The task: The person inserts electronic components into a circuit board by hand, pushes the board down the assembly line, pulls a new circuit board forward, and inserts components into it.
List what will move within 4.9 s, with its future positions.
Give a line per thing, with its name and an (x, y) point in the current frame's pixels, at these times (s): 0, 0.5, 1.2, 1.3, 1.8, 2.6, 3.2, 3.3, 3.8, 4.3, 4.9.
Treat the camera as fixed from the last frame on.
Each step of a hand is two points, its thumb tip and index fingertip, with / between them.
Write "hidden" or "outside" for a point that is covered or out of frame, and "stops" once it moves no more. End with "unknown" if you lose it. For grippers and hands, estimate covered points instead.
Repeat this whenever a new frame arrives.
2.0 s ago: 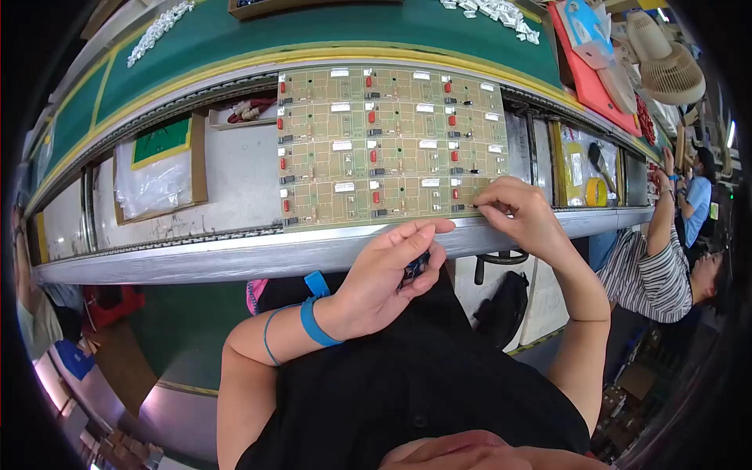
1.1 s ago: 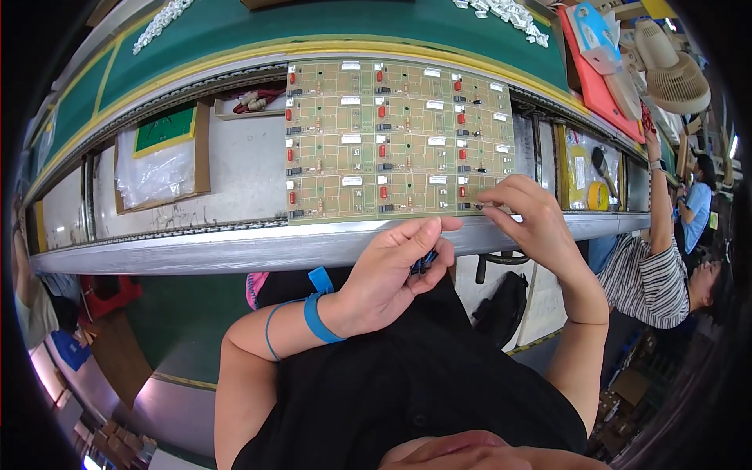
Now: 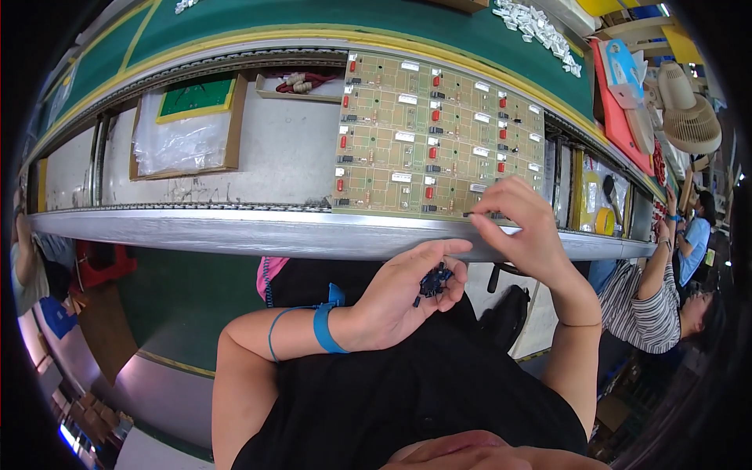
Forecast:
handful of blue capacitors: (434, 282) (438, 292) (439, 300) (441, 302) (436, 303) (434, 294) (425, 282) (426, 282) (431, 271) stops
small blue capacitor: (466, 214) (452, 209) (441, 209) (441, 210) (443, 211) (441, 209) (448, 211) stops
small blue capacitor: hidden hidden hidden hidden hidden (461, 272) (456, 253) (456, 257) (456, 175) (455, 173) (449, 175)
left hand: (440, 240)/(465, 244) (456, 265)/(479, 267) (457, 263)/(475, 269) (460, 267)/(474, 277) (461, 264)/(474, 279) (454, 256)/(465, 266) (447, 244)/(455, 241) (449, 242)/(456, 239) (433, 231)/(458, 232) (431, 228)/(462, 232) (429, 222)/(464, 226)
right hand: (478, 222)/(481, 213) (464, 215)/(467, 206) (468, 224)/(454, 210) (470, 224)/(453, 209) (468, 224)/(455, 210) (468, 225)/(452, 207) (469, 259)/(469, 241) (467, 270)/(468, 252) (469, 179)/(473, 172) (467, 176)/(473, 170) (463, 226)/(468, 209)

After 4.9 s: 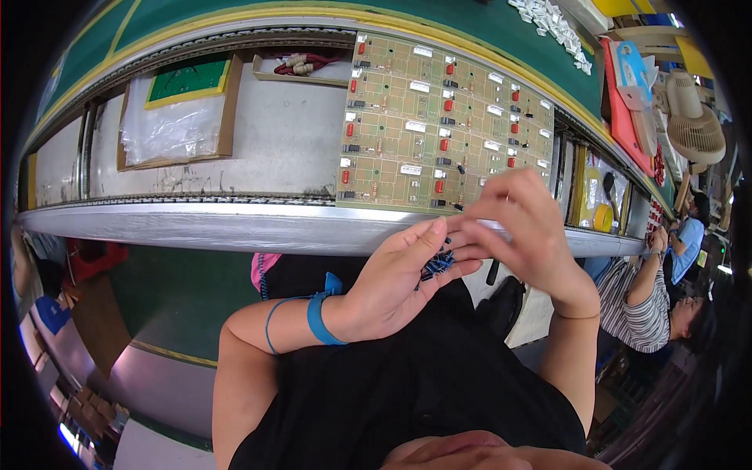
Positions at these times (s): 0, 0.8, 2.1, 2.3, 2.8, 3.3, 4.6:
handful of blue capacitors: (437, 263) (440, 265) (429, 263) (433, 267) (429, 261) (424, 255) (400, 241)
small blue capacitor: hidden hidden (462, 232) (466, 243) (482, 104) (472, 92) hidden
left hand: (439, 218)/(473, 222) (449, 226)/(475, 227) (449, 226)/(467, 224) (453, 227)/(471, 222) (439, 217)/(466, 216) (437, 209)/(465, 212) (399, 196)/(431, 191)
right hand: (473, 223)/(480, 206) (483, 136)/(487, 127) (483, 229)/(485, 211) (483, 256)/(481, 235) (492, 111)/(495, 103) (482, 95)/(484, 90) (448, 128)/(441, 116)

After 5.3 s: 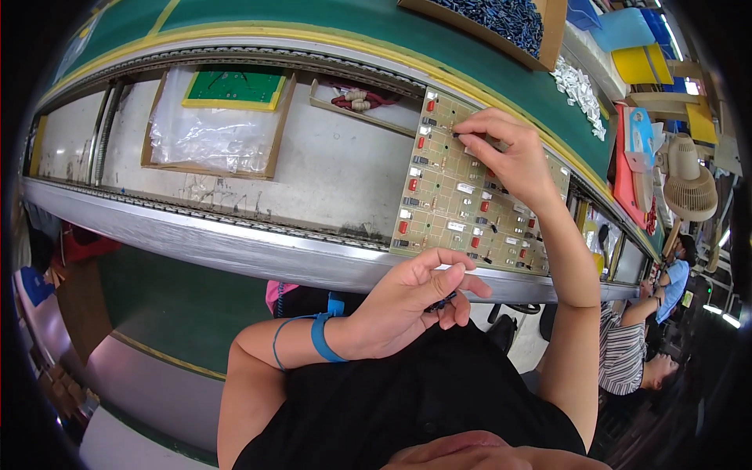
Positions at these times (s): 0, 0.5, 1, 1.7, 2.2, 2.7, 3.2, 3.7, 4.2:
handful of blue capacitors: (441, 303) hidden hidden hidden hidden (414, 292) (414, 297) (411, 283) (412, 282)
small blue capacitor: (456, 134) (442, 118) (450, 119) (448, 122) stops
small blue capacitor: hidden hidden hidden hidden (450, 248) (448, 160) (443, 161) stops
left hand: (458, 266)/(470, 276) (460, 272)/(476, 276) (460, 255)/(469, 262) (430, 246)/(438, 243) (430, 249)/(436, 242) (430, 254)/(453, 243) (438, 264)/(457, 251) (419, 241)/(454, 245) (407, 238)/(451, 236)
right hand: (466, 142)/(461, 129) (457, 125)/(454, 117) (463, 119)/(462, 113) (467, 165)/(462, 153) (459, 258)/(458, 241) (460, 169)/(458, 157) (455, 166)/(451, 156) (454, 168)/(448, 157) (449, 275)/(445, 257)

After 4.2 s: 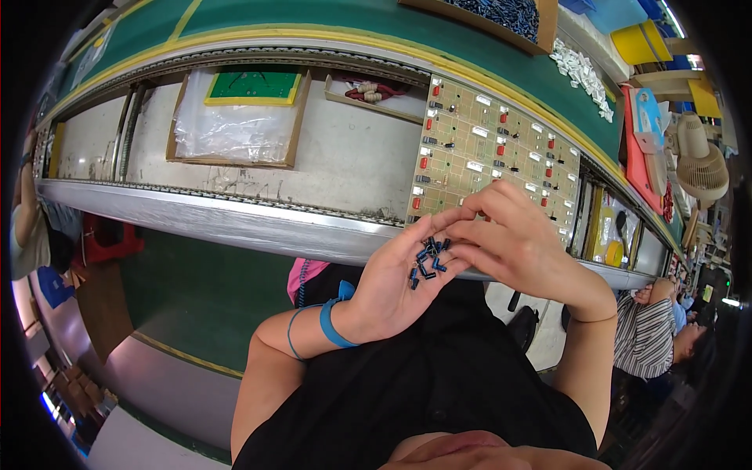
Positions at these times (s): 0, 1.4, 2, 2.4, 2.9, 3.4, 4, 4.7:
handful of blue capacitors: (429, 260) (424, 277) (427, 282) (431, 285) (427, 297) (424, 312) hidden hidden
small blue capacitor: hidden hidden hidden (446, 265) (467, 263) (447, 223) (440, 221) hidden
left hand: (422, 216)/(465, 214) (424, 231)/(466, 237) (431, 243)/(464, 239) (437, 248)/(464, 240) (438, 255)/(463, 266) (440, 271)/(464, 288) (449, 287)/(472, 297) (450, 302)/(469, 310)
right hand: (464, 251)/(459, 231) (461, 193)/(462, 183) (460, 283)/(453, 261) (463, 280)/(457, 258) (479, 270)/(476, 259) (461, 232)/(459, 222) (454, 230)/(451, 219) (455, 216)/(442, 188)

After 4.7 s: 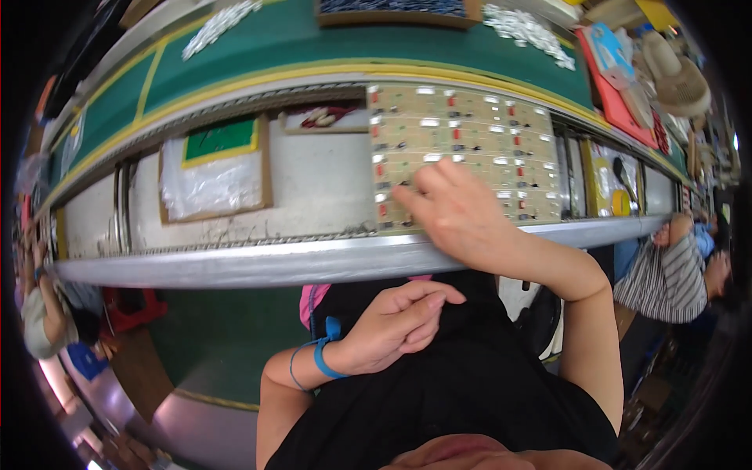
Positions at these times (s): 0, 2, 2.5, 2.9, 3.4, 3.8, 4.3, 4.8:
right hand: (426, 211)/(405, 189) (532, 180)/(523, 157) (530, 154)/(529, 142) (525, 154)/(526, 145) (526, 152)/(521, 143) (530, 161)/(529, 151) stops

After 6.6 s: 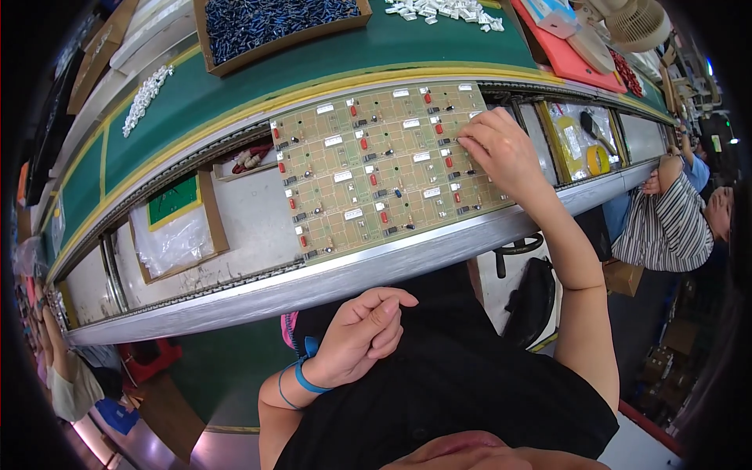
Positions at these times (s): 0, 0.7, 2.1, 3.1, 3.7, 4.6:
circuit board panel: (388, 167) (399, 156) (569, 136) (607, 130) stops
right hand: (467, 142)/(467, 133) (304, 295)/(289, 276) (521, 191)/(527, 185) (410, 187)/(393, 186) (347, 218)/(334, 209) (349, 178)/(349, 175)

